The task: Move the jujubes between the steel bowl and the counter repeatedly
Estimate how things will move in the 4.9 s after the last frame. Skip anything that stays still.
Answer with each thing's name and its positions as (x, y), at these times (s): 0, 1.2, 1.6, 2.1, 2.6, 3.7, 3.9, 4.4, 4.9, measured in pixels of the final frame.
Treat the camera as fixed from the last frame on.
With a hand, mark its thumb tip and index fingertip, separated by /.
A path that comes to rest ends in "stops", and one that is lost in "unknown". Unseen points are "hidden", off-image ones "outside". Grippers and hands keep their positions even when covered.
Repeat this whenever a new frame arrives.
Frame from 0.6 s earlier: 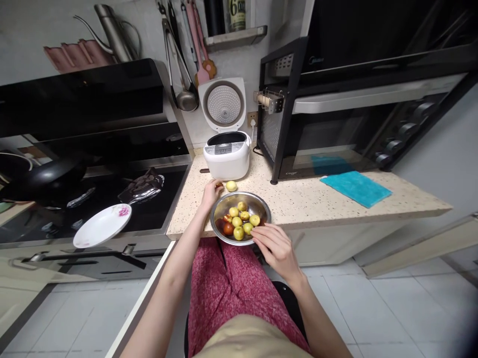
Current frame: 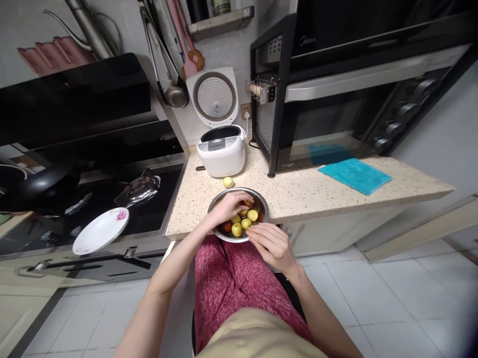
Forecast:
large pale yellow jujube: (228, 182) (229, 181) (223, 179) (234, 211) (236, 207) (230, 209) stops
left hand: (251, 206)/(256, 205) (227, 185)/(233, 177) (227, 182)/(227, 174) (236, 218)/(243, 203) (238, 215)/(244, 199) (212, 250)/(215, 236) (214, 252)/(216, 236) (224, 256)/(222, 236) (228, 211)/(226, 193)
right hand: (253, 237)/(243, 234) (253, 237)/(245, 235) (252, 236)/(245, 235) (249, 236)/(242, 236) (248, 237)/(241, 238) (253, 241)/(247, 233) (246, 244)/(239, 234) (261, 235)/(246, 231) (262, 215)/(247, 215)

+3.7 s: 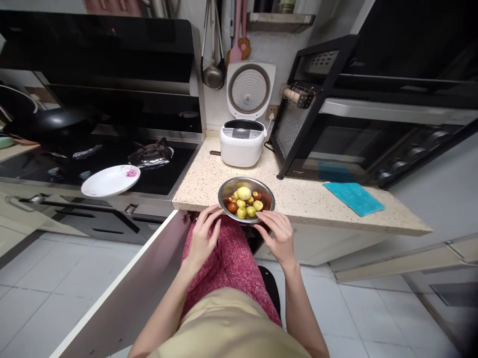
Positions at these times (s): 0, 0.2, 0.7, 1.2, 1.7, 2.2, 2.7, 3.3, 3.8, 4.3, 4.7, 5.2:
steel bowl: (246, 200) (246, 199) (246, 200) (250, 194) (248, 188) (244, 178) (244, 177) (242, 173) (250, 175) (256, 175) (263, 177) (271, 184)
left hand: (219, 221)/(225, 211) (220, 224)/(226, 210) (228, 230)/(232, 212) (241, 193)/(242, 178) (242, 182)/(242, 170) (239, 178)/(233, 165) (231, 177)/(230, 171) (227, 175)/(227, 170) (236, 181)/(230, 170) (238, 184)/(234, 172) stops
right hand: (257, 224)/(255, 215) (250, 225)/(247, 215) (264, 221)/(252, 215) (269, 205)/(256, 202) (256, 197)/(251, 196) (248, 181)/(247, 181) (248, 174)/(250, 176) (246, 163)/(247, 167) (251, 164)/(253, 167) (255, 163)/(256, 169) (256, 165)/(258, 172) (279, 181)/(273, 186)

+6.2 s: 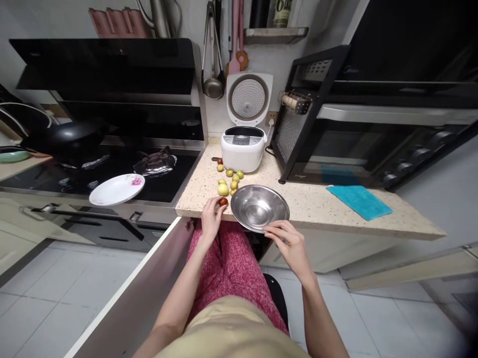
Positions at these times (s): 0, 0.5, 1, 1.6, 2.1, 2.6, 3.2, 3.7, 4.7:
steel bowl: (260, 208) (258, 209) (258, 207) (258, 208) (260, 209) (271, 210) (273, 207) (267, 208) (267, 208)
dark red jujube: (223, 202) (238, 209) (250, 216) (256, 205) (255, 204) (267, 203) stops
yellow-green jujube: (246, 194) (246, 194) (246, 194) (246, 194) (246, 194) (246, 194) (247, 195) (249, 195) (255, 206)
left hand: (225, 204)/(224, 199) (239, 212)/(239, 203) (249, 221)/(253, 208) (239, 219)/(244, 211) (233, 214)/(233, 201) (242, 210)/(243, 195) (244, 193)/(253, 188) (252, 201)/(252, 193) (254, 208)/(254, 205)
right hand: (266, 232)/(261, 230) (265, 226)/(263, 218) (249, 217)/(249, 206) (261, 206)/(257, 207) (262, 213)/(257, 203) (277, 210)/(275, 201) (265, 229)/(260, 227) (258, 231)/(254, 228) (258, 231)/(253, 228)

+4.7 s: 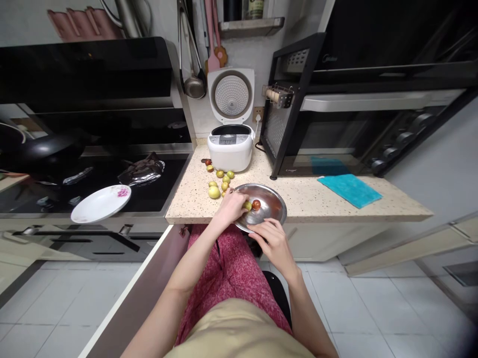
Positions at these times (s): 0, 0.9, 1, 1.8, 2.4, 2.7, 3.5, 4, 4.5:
large pale yellow jujube: (214, 192) (215, 193) (215, 193) (210, 194) (238, 194) (249, 189) (267, 210) (254, 217) (254, 217)
left hand: (246, 207)/(247, 205) (218, 196)/(219, 185) (217, 196)/(218, 186) (214, 199)/(211, 191) (243, 198)/(240, 191) (250, 192)/(252, 187) (265, 211)/(270, 207) (246, 197)/(253, 189) (214, 189)/(218, 180)

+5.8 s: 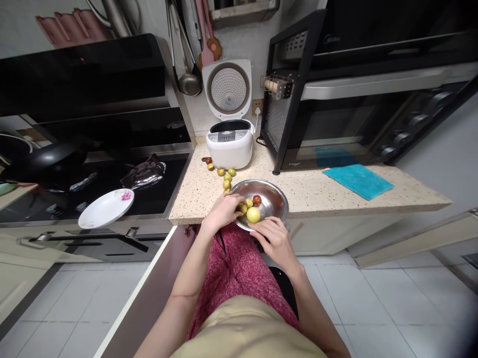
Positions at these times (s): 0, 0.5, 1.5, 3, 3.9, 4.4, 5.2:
steel bowl: (258, 205) (255, 209) (250, 208) (248, 210) (211, 204) (205, 201) (204, 201)
yellowish jujube: (243, 208) (207, 210) stops
yellow-green jujube: (226, 184) (226, 184) (224, 183) (235, 214) (197, 210) stops
left hand: (242, 213)/(246, 207) (240, 210)/(242, 203) (227, 189)/(232, 182) (239, 216)/(238, 211) (187, 202)/(198, 195) (183, 202)/(189, 188) (181, 200)/(190, 190)
right hand: (251, 232)/(246, 227) (248, 236)/(242, 231) (249, 235)/(243, 231) (246, 237)/(239, 234) (204, 228)/(201, 226) (235, 189)/(229, 187) (219, 193)/(213, 190)

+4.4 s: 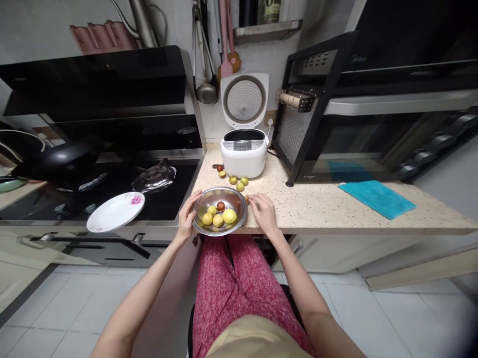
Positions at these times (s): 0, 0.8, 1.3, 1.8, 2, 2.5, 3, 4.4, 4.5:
green jujube: (240, 186) (240, 186) (240, 186) (239, 187) (240, 187) (235, 190) (229, 194) (221, 226) (221, 226)
right hand: (250, 200)/(243, 197) (234, 203)/(228, 200) (236, 207)/(228, 210) (241, 188)/(236, 190) (239, 189)/(234, 187) (242, 193)/(235, 191) (235, 195)/(225, 193) (244, 178)/(239, 181) (246, 180)/(240, 185)

